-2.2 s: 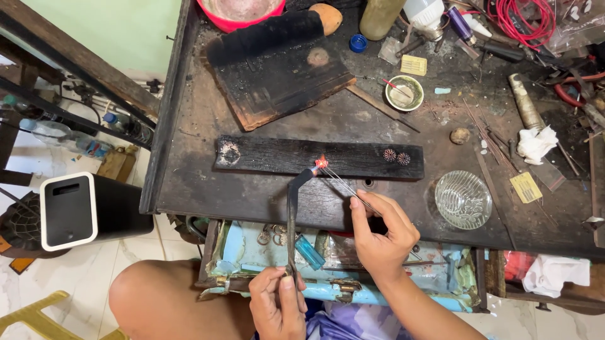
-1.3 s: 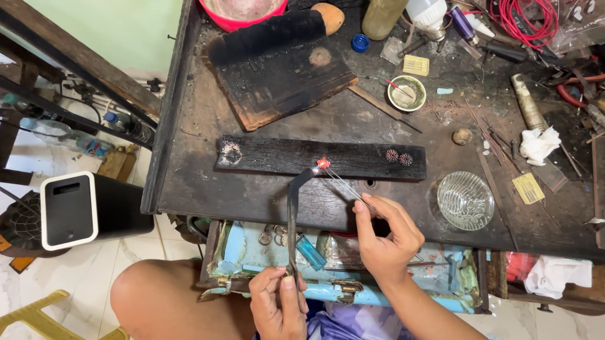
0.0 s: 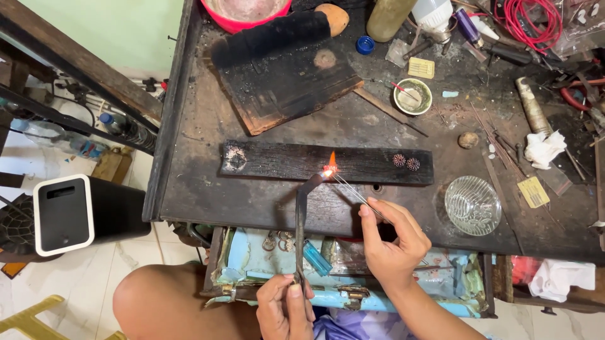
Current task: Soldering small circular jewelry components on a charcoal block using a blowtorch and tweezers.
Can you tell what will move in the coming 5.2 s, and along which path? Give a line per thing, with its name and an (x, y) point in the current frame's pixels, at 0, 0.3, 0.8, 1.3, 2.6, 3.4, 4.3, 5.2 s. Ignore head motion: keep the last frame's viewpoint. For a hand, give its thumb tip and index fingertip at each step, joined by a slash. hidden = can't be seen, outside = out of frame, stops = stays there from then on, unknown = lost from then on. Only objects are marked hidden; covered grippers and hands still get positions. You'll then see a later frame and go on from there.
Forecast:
blowtorch with bent black neck: (300, 236) (300, 236) (300, 237) (300, 238) (299, 238) (218, 258) hidden hidden
metal tweezers: (355, 194) (356, 194) (356, 194) (356, 194) (357, 195) (357, 201) (355, 216) (295, 162)
left hand: (294, 289)/(295, 279) (294, 289)/(295, 279) (293, 289)/(295, 278) (293, 289)/(295, 279) (293, 289)/(295, 280) (207, 291)/(229, 296) (84, 152)/(94, 148) (273, 158)/(285, 163)
right hand: (366, 206)/(369, 203) (367, 206)/(369, 203) (367, 206)/(369, 203) (367, 206)/(369, 203) (368, 207)/(370, 204) (367, 211)/(371, 208) (359, 236)/(371, 247) (318, 272)/(323, 267)

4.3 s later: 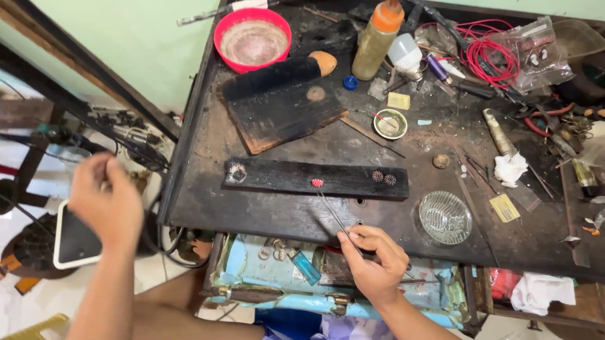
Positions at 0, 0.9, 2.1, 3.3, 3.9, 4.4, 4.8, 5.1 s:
metal tweezers: (337, 218) (285, 170) (287, 172) (379, 208) (386, 213) (383, 215) (385, 217) (374, 210)
small circular beaded jewelry piece: (317, 182) (317, 181) (315, 184) (357, 178) (367, 183) (361, 186) (362, 189) (358, 178)
left hand: (118, 163)/(126, 161) (267, 167)/(277, 171) (253, 177)/(280, 166) (391, 221)/(382, 227) (401, 226)/(390, 234) (399, 228)/(388, 240) (399, 234)/(389, 244) (382, 222)/(375, 229)
right hand: (340, 235)/(350, 244) (302, 263)/(307, 260) (308, 264)/(312, 262) (404, 236)/(396, 218) (406, 238)/(405, 226) (415, 259)/(406, 232) (417, 257)/(407, 232) (398, 260)/(392, 227)

